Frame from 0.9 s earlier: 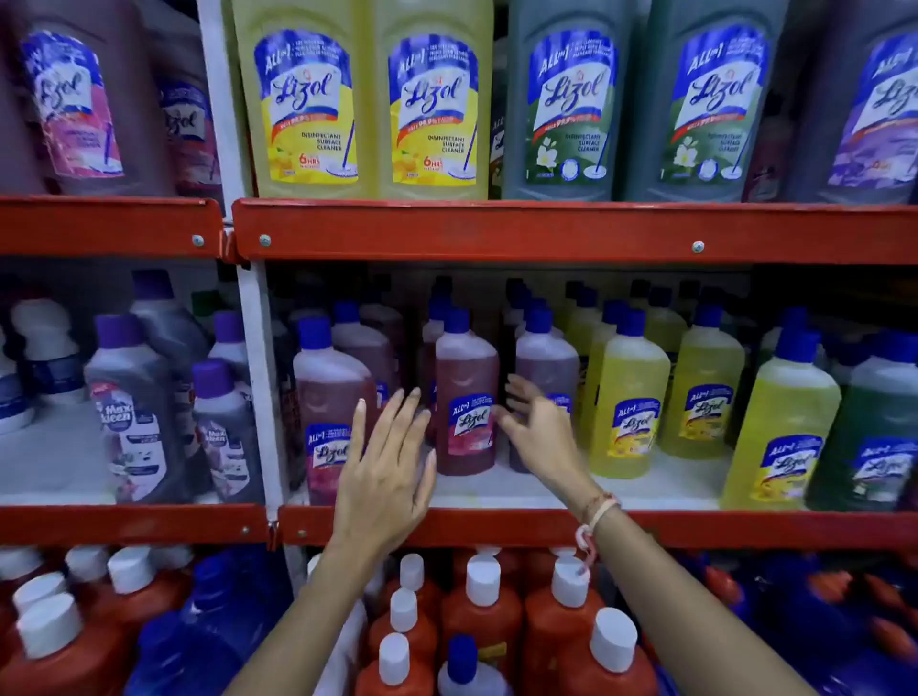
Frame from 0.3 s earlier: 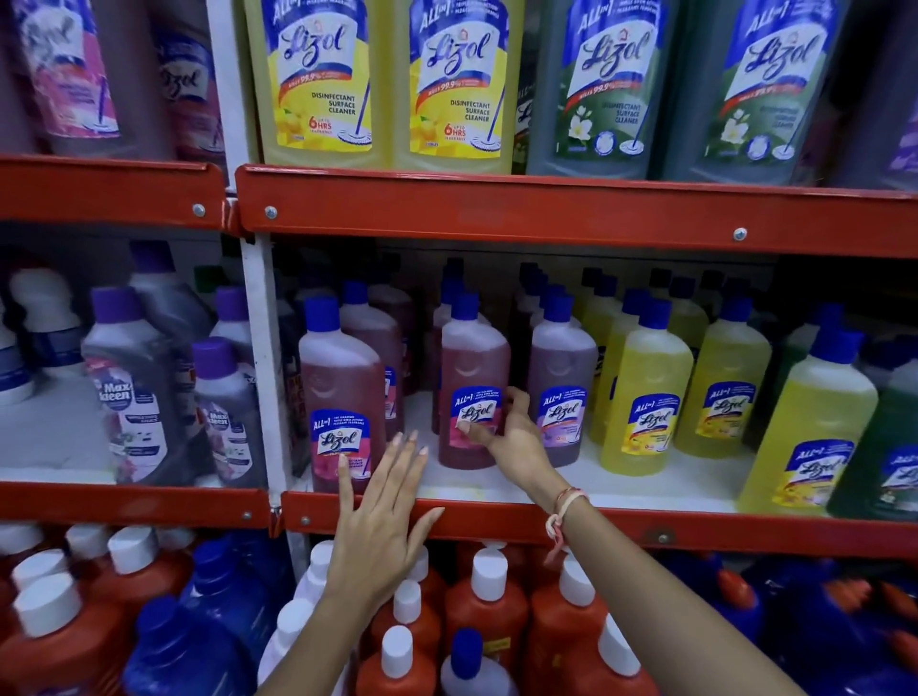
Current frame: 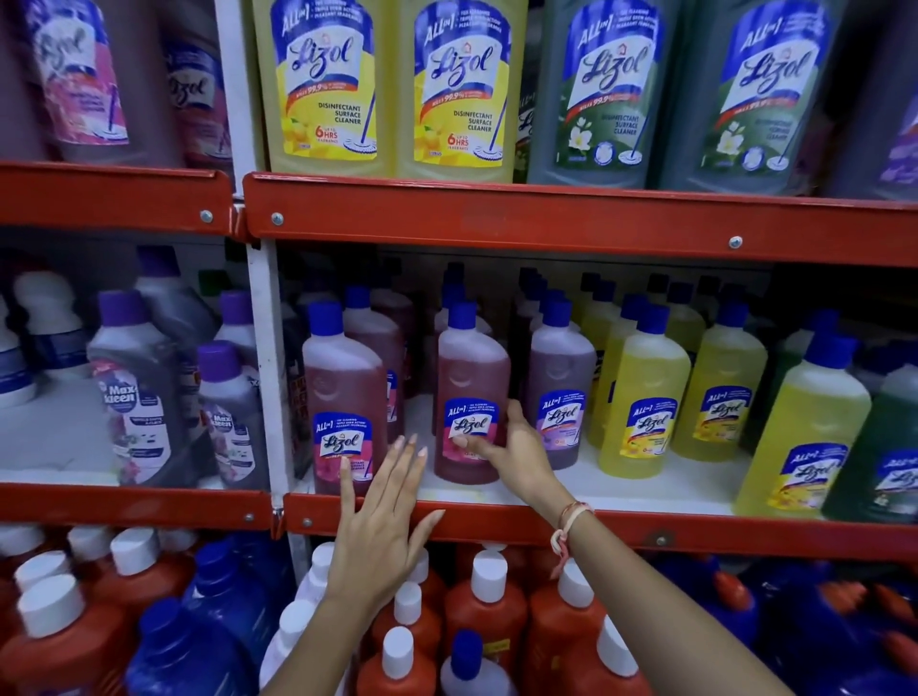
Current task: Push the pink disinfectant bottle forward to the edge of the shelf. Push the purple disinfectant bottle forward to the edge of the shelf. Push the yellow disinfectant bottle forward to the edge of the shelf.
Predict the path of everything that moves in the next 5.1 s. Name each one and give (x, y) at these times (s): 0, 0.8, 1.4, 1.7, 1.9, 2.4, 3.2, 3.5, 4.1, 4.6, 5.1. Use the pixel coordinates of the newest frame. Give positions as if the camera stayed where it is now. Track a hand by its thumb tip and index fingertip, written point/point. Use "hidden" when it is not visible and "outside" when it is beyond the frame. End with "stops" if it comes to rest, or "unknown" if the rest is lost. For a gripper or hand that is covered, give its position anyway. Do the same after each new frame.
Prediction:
small purple Lizol bottle: (559, 390) (559, 390) (552, 384) (557, 397) (561, 410) (568, 419) stops
small yellow Lizol bottle: (645, 397) (645, 397) (645, 397) (645, 397) (645, 397) (645, 397) (644, 399) (643, 400) (663, 425) (671, 426) (671, 426)
left hand: (436, 505)/(417, 449) (437, 509)/(415, 452) (440, 506)/(413, 447) (443, 510)/(416, 450) (443, 511)/(417, 450) (443, 513)/(417, 455) (443, 511)/(415, 452) (443, 513)/(415, 453) (444, 514)/(414, 460) (453, 515)/(424, 467) (408, 442)/(429, 432)
right hand: (456, 438)/(490, 410) (482, 466)/(500, 433) (528, 419)/(555, 404) (540, 437)/(558, 413) (543, 450)/(561, 421) (551, 472)/(571, 430) (634, 419)/(671, 404) (628, 427)/(649, 407) (654, 469)/(664, 423) (671, 447)/(717, 421) (531, 441)/(495, 458)

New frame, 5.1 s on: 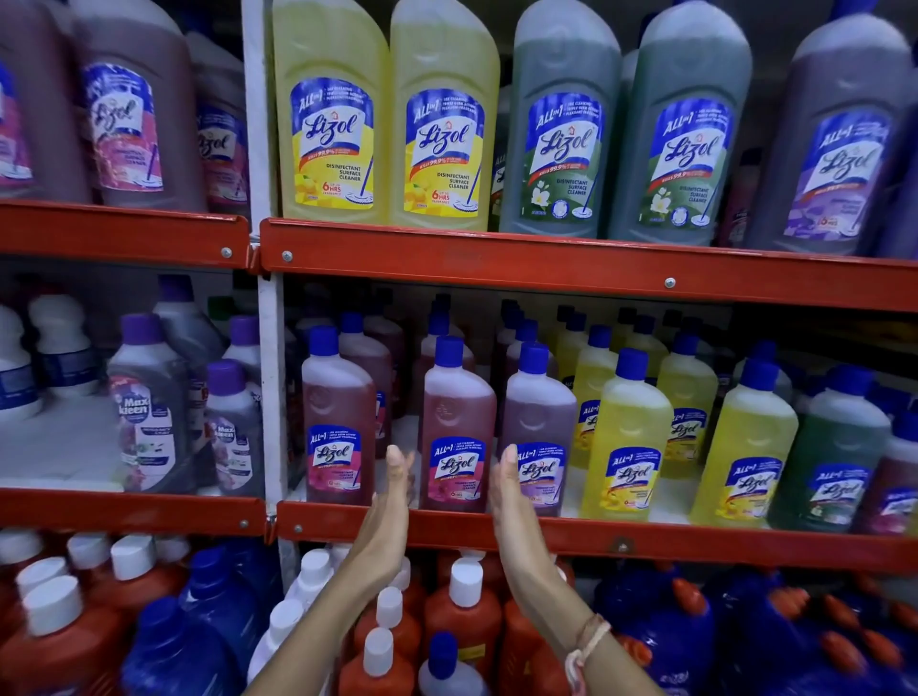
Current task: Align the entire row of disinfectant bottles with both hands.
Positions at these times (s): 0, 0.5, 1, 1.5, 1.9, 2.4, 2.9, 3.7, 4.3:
small pink Lizol bottle: (458, 432) (439, 430) stops
small yellow Lizol bottle: (628, 442) (628, 442) (628, 442) (628, 442) (628, 442) (628, 442) (628, 442) (654, 442) (651, 442)
left hand: (392, 448)/(413, 445) (381, 447)/(414, 443) (381, 445)/(409, 445) (472, 444)/(481, 447) (491, 436)/(506, 455) (505, 440)/(518, 452) (556, 453)/(589, 470) (611, 445)/(635, 450) (607, 452)/(616, 453)
right hand: (500, 449)/(469, 465) (489, 443)/(451, 460) (507, 443)/(478, 454) (582, 438)/(561, 441) (596, 453)/(563, 460) (607, 458)/(572, 461) (704, 447)/(656, 460) (714, 457)/(682, 446) (714, 455)/(674, 449)

